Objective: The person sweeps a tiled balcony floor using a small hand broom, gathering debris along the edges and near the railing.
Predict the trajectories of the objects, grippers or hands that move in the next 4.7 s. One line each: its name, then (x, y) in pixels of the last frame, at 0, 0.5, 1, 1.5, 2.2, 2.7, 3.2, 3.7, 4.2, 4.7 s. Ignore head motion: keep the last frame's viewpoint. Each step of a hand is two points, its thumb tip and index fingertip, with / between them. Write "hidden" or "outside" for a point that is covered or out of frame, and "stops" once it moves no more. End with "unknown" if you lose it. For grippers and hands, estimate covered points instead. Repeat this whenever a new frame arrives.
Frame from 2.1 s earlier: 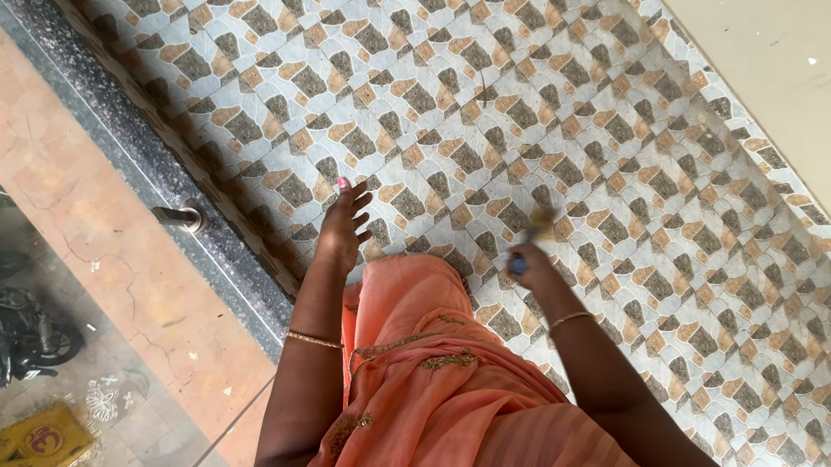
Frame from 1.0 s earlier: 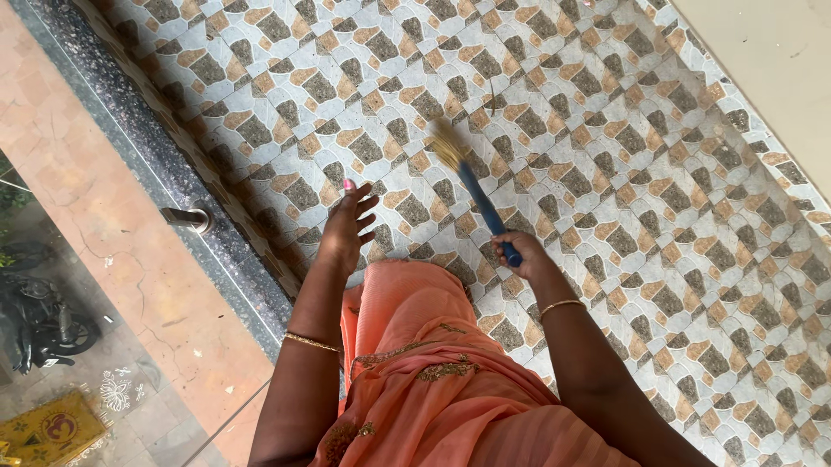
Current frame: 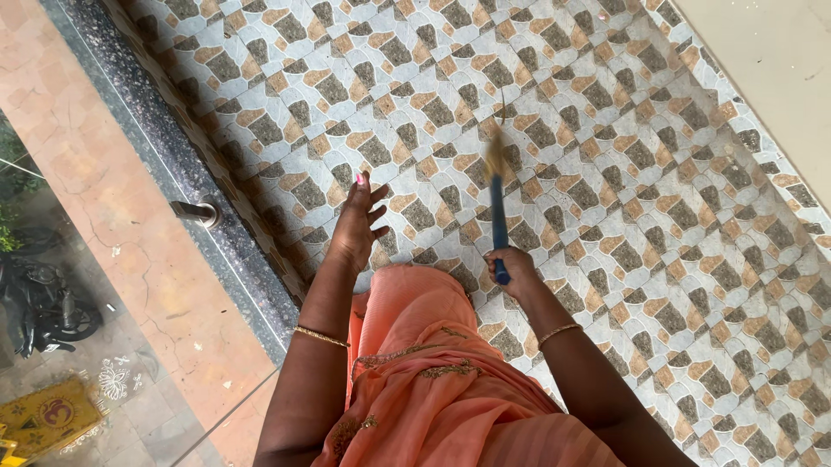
small hand broom with blue handle: (497, 197) (438, 193) (496, 274) (502, 191) (479, 176) (443, 263) (473, 204) (426, 179) (510, 182) (483, 177)
left hand: (361, 177)/(362, 174) (360, 180)/(367, 175) (354, 187)/(366, 183) (346, 188)/(360, 182) (357, 191)/(374, 185) (349, 192)/(370, 191) (349, 203)/(367, 195) (456, 214)/(443, 221) (487, 220)/(484, 226) (467, 197)/(464, 198)
right hand: (488, 253)/(487, 253) (466, 261)/(466, 257) (469, 287)/(470, 288) (485, 255)/(487, 250) (494, 268)/(500, 251) (440, 296)/(443, 295) (450, 268)/(445, 262) (451, 219)/(441, 238) (592, 153)/(580, 147) (722, 243)/(719, 237)

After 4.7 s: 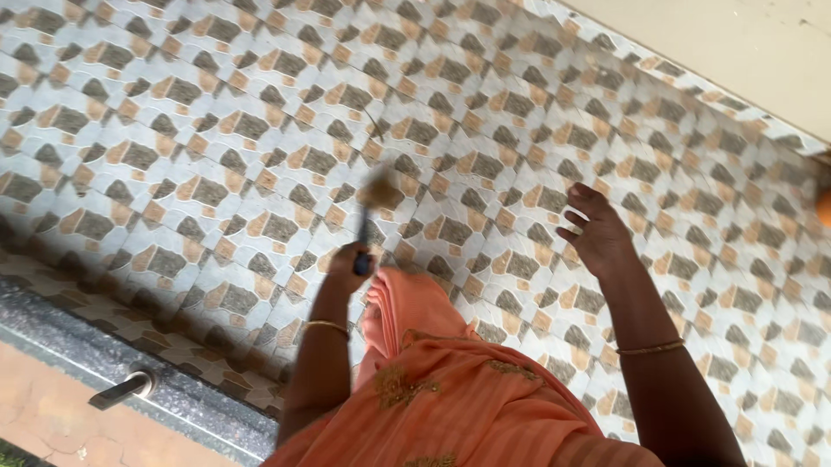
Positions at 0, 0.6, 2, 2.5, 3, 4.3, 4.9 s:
small hand broom with blue handle: (369, 221) (434, 212) (439, 155) (356, 167) (448, 207) (355, 161) (321, 194)
left hand: (364, 245)/(362, 248) (420, 229)/(416, 232) (435, 194)/(432, 199) (382, 209)/(371, 207) (422, 231)/(418, 233) (354, 226)/(341, 215) (333, 238)/(335, 240)
right hand: (575, 200)/(575, 189) (533, 180)/(534, 170) (526, 188)/(526, 182) (565, 220)/(565, 214) (538, 220)/(539, 215) (541, 240)/(540, 235) (568, 230)/(566, 226)

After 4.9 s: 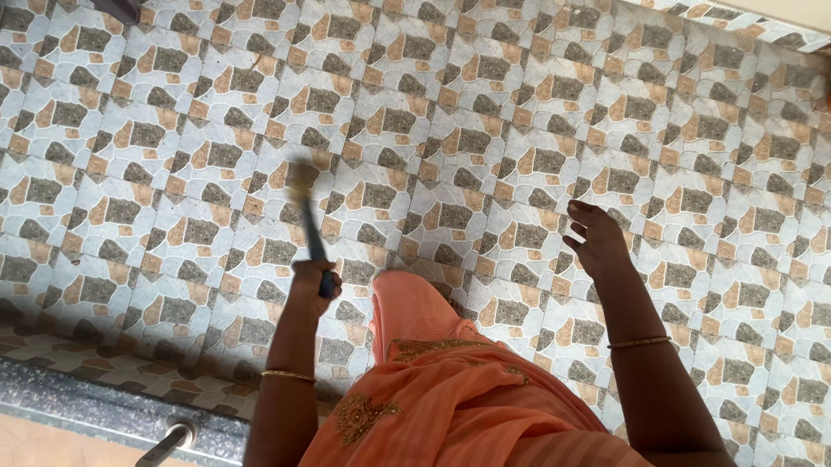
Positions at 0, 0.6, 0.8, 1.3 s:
small hand broom with blue handle: (309, 221) (411, 194) (325, 190) (443, 190)
left hand: (332, 263)/(334, 263) (405, 218)/(402, 222) (363, 223)/(344, 220) (424, 219)/(424, 223)
right hand: (574, 209)/(571, 204) (552, 193)/(550, 188) (582, 199)/(578, 195) (553, 195)/(549, 190)

